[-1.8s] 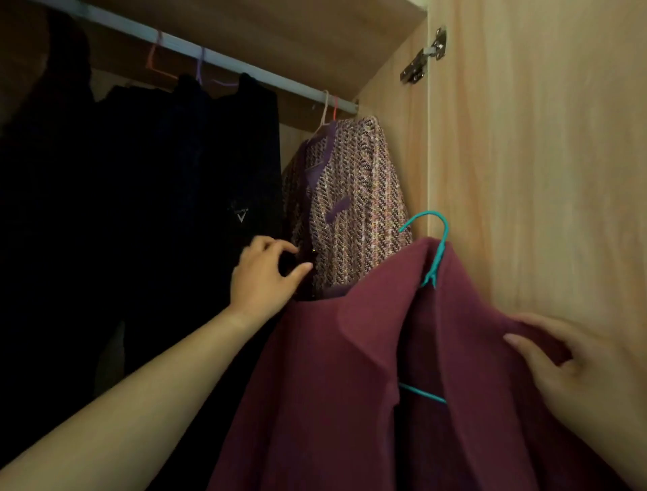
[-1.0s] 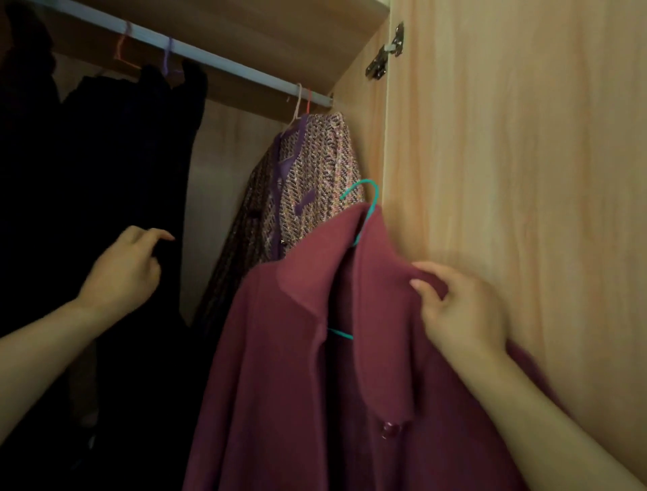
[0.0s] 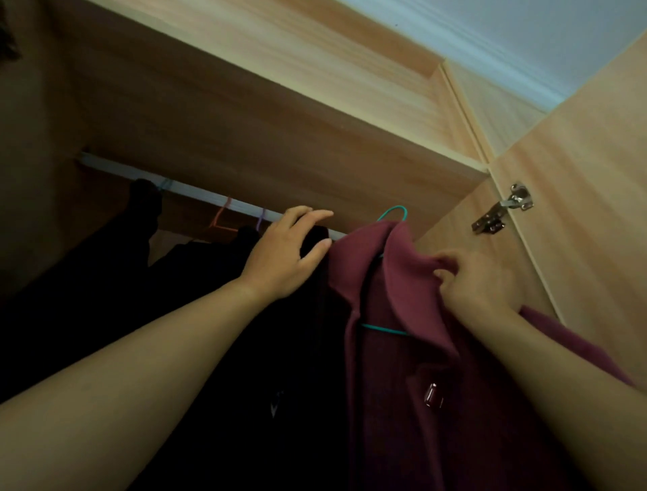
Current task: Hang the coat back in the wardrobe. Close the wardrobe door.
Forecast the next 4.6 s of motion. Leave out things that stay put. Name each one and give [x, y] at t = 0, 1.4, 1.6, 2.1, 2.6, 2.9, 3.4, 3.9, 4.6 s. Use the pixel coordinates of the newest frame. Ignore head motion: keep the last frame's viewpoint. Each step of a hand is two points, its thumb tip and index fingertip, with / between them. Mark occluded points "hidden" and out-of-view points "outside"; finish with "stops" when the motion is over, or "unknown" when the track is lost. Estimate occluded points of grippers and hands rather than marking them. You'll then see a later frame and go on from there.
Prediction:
maroon coat on teal hanger: [435, 395] [390, 362] [390, 368] [426, 457] stops
bunch of dark hanging clothes: [243, 385] [266, 344] [262, 357] [209, 486] stops
left hand: [329, 238]/[330, 211] [316, 291]/[310, 289] [310, 293]/[312, 285] [289, 348]/[293, 308] outside/[242, 462] outside unknown
right hand: [438, 269]/[431, 253] [359, 274]/[358, 263] [358, 277]/[364, 269] [407, 396]/[422, 364] outside outside unknown

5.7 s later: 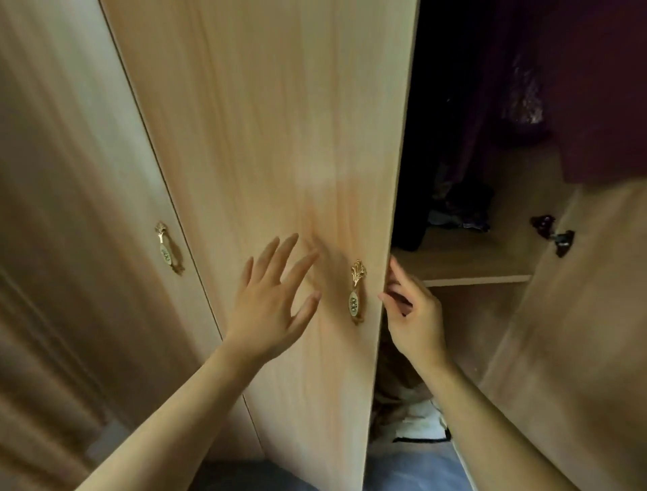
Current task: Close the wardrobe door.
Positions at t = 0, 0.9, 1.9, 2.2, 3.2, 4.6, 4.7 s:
wooden wardrobe door: [283, 192] [253, 156] [339, 342] stops
wooden wardrobe door: [586, 344] [586, 344] [586, 344] [586, 344] outside [481, 239] [476, 232]
left hand: [318, 291]/[314, 253] [344, 210]/[340, 181] [394, 313]/[404, 294] [479, 415]/[488, 401] outside [496, 385]/[501, 378] [471, 365]/[479, 353]
right hand: [381, 297]/[395, 255] [386, 231]/[391, 211] [436, 350]/[462, 354] outside outside [584, 326]/[580, 286] [535, 311]/[539, 269]

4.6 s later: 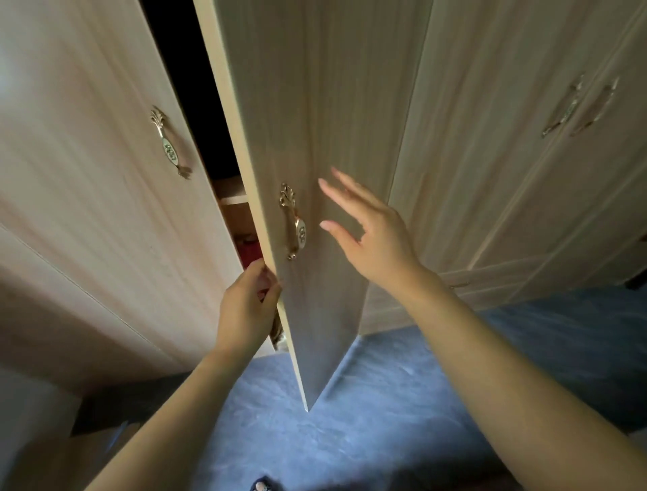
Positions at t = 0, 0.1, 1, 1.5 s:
wooden wardrobe door: [323, 142] [305, 131] [291, 88] [293, 95]
left hand: [276, 284]/[277, 277] [259, 269]/[259, 257] [192, 125]/[155, 84] [194, 112]/[186, 82]
right hand: [324, 218]/[323, 177] [298, 209]/[301, 163] [246, 153]/[251, 112] [242, 142]/[247, 104]

